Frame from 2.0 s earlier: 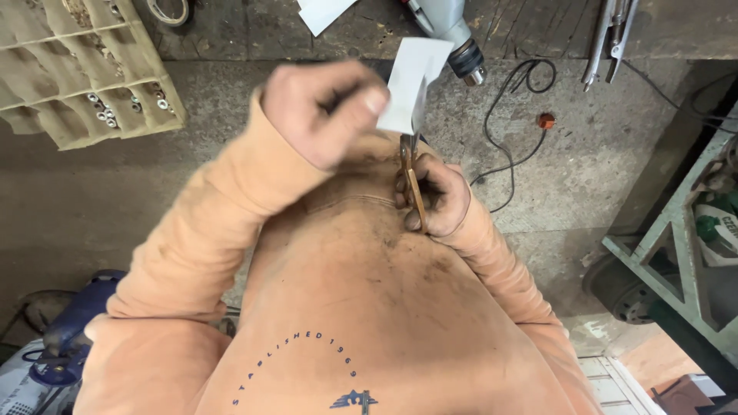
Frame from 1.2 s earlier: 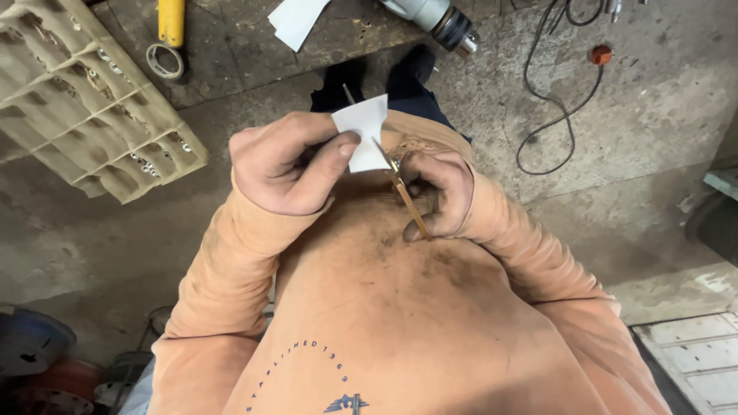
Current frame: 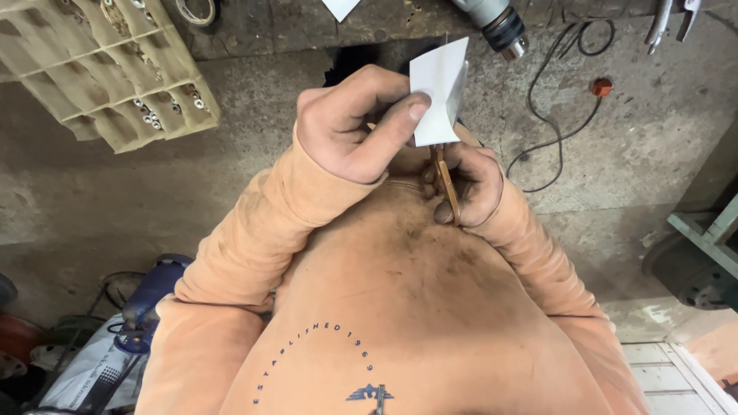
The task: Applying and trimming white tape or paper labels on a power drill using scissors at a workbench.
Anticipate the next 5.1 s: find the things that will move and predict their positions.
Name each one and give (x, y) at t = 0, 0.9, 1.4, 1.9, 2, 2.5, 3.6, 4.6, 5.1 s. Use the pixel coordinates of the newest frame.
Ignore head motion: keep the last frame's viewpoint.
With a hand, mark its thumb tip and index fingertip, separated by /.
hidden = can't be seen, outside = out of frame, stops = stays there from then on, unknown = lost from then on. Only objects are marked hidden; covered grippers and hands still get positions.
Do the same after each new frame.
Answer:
white paper label piece: (437, 92) (432, 100) (431, 100) (414, 105) (412, 107) (415, 103) (428, 127) stops
gold-handled scissors: (437, 148) (439, 153) (438, 154) (428, 142) (427, 137) (423, 136) (432, 156) (438, 149) (430, 136)
left hand: (420, 108)/(412, 102) (420, 112)/(413, 111) (420, 114)/(412, 117) (410, 119)/(405, 129) (407, 119)/(401, 130) (406, 116)/(396, 113) (411, 101)/(399, 105) (408, 106)/(397, 108) (403, 104)/(394, 108)
right hand: (440, 227)/(436, 180) (447, 224)/(418, 154) (442, 222)/(418, 148) (438, 222)/(442, 163) (438, 222)/(448, 168) (437, 222)/(444, 173) (453, 231)/(426, 171) (454, 225)/(429, 163) (450, 221)/(416, 152)

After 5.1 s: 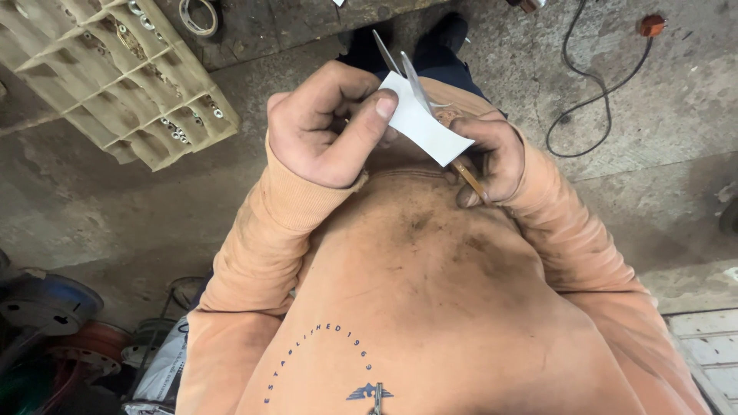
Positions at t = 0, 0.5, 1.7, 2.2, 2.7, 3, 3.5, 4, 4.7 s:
white paper label piece: (422, 120) (420, 116) (395, 95) (368, 91) (426, 131) (417, 128) (404, 118) (399, 105) (396, 103)
gold-handled scissors: (436, 122) (427, 109) (458, 88) outside (444, 118) (451, 118) (439, 111) (427, 109) (424, 103)
left hand: (388, 99)/(381, 105) (385, 100)/(381, 100) (355, 89)/(351, 88) (335, 96)/(326, 90) (392, 110)/(387, 101) (392, 103)/(377, 100) (376, 99)/(362, 104) (366, 93)/(353, 97) (364, 93)/(353, 93)
right hand: (465, 212)/(425, 140) (445, 213)/(421, 144) (440, 150)/(451, 124) (590, 8)/outside (451, 207)/(444, 141) (449, 217)/(423, 139) (438, 207)/(414, 133) (426, 201)/(405, 126) (406, 185)/(401, 125)

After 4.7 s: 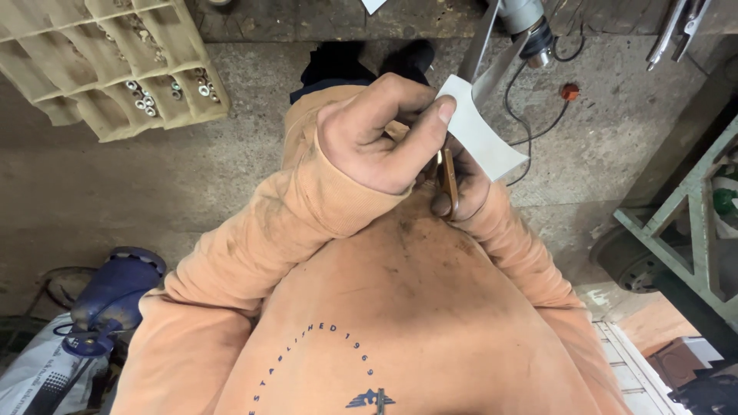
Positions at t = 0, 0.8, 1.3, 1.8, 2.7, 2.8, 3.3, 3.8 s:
white paper label piece: (476, 130) (463, 59) outside outside outside outside outside outside
gold-handled scissors: (454, 129) (586, 69) (530, 16) outside stops
left hand: (448, 115)/(432, 112) (453, 37)/(438, 22) outside outside outside outside outside outside
right hand: (437, 203)/(420, 143) (591, 74)/(605, 69) (521, 58)/(541, 39) outside outside outside outside outside

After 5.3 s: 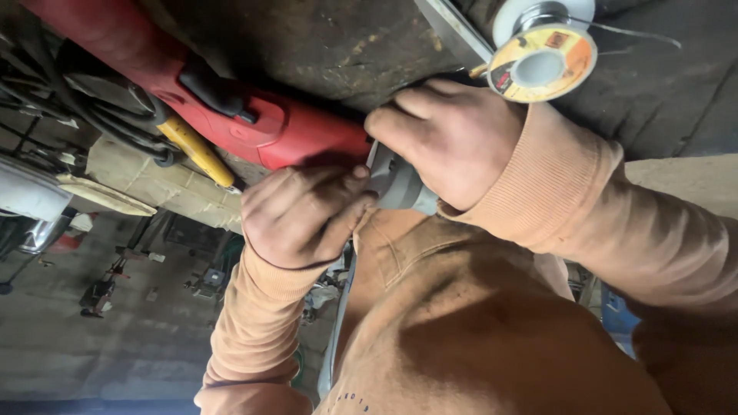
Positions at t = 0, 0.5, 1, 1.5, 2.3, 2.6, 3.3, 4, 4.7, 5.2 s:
white paper label piece: (371, 161) (370, 162) (369, 167) (371, 165) (371, 171) (376, 169) (369, 170) (366, 172) (304, 292) (258, 345)
left hand: (372, 194)/(357, 181) (366, 198)/(356, 178) (356, 196)/(357, 175) (364, 204)/(361, 177) (363, 203)/(360, 190) (367, 201)/(367, 190) (364, 202)/(362, 192) (360, 205)/(353, 192) (285, 328)/(307, 289) (261, 360)/(264, 336)
right hand: (408, 151)/(380, 126) (414, 166)/(381, 131) (405, 158)/(391, 137) (406, 148)/(396, 133) (399, 150)/(389, 138) (400, 152)/(390, 138) (397, 152)/(384, 138) (405, 161)/(387, 141) (315, 320)/(293, 219) (423, 231)/(429, 210)

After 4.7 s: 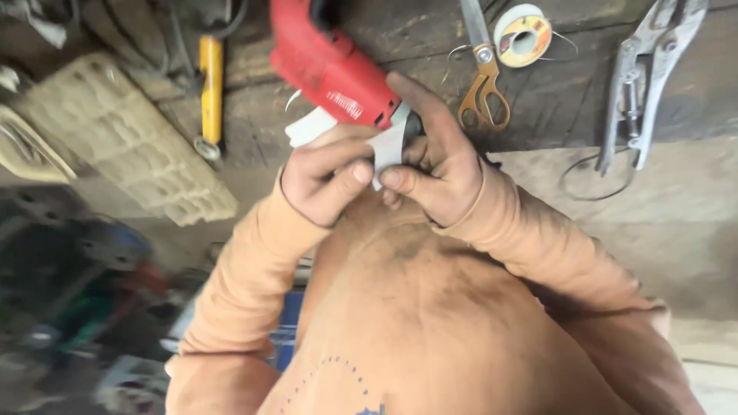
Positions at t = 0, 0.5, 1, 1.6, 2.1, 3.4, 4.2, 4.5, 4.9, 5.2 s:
white paper label piece: (387, 148) (327, 190) (322, 193) (304, 209) (279, 237) (281, 238) (292, 232) (293, 229) (308, 226) (308, 223)
gold-handled scissors: (484, 58) (484, 58) (484, 58) (548, 4) (513, 106) (394, 194) (377, 203) (364, 198) (356, 197) (354, 196)
left hand: (370, 169)/(383, 153) (324, 208)/(330, 188) (313, 218)/(316, 189) (297, 225)/(302, 200) (265, 246)/(278, 235) (270, 241)/(281, 236) (281, 232)/(292, 232) (281, 232)/(296, 230) (295, 228)/(312, 224) (295, 227)/(312, 221)
right hand: (388, 178)/(396, 84) (491, 119)/(507, 96) (569, 60)/(606, 46) (539, 86)/(571, 65) (481, 192)/(498, 170) (375, 305)/(383, 220) (352, 304)/(367, 224) (339, 304)/(356, 220) (329, 307)/(345, 218) (331, 307)/(346, 217)

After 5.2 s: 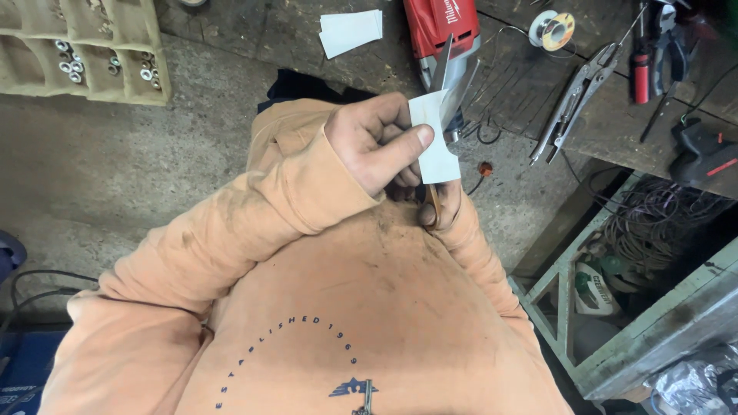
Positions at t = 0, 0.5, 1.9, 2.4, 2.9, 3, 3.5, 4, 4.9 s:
white paper label piece: (434, 137) (433, 136) (448, 154) (459, 149) (459, 143) (458, 142) (472, 143) (462, 148) (455, 185)
gold-handled scissors: (439, 136) (434, 134) (435, 147) (432, 144) (423, 139) (419, 138) (423, 136) (511, 114) (416, 154)
left hand: (428, 136)/(424, 140) (425, 135)/(423, 144) (432, 129)/(418, 139) (435, 124)/(428, 137) (433, 115)/(424, 127) (431, 114)/(423, 124) (440, 115)/(433, 127) (429, 142)/(428, 137) (440, 151)/(430, 160)
right hand: (437, 222)/(405, 157) (432, 224)/(399, 156) (420, 215)/(412, 174) (419, 213)/(409, 167) (438, 189)/(421, 159) (440, 182)/(423, 157) (459, 158)/(433, 151) (483, 156)/(460, 137) (415, 251)/(400, 182)

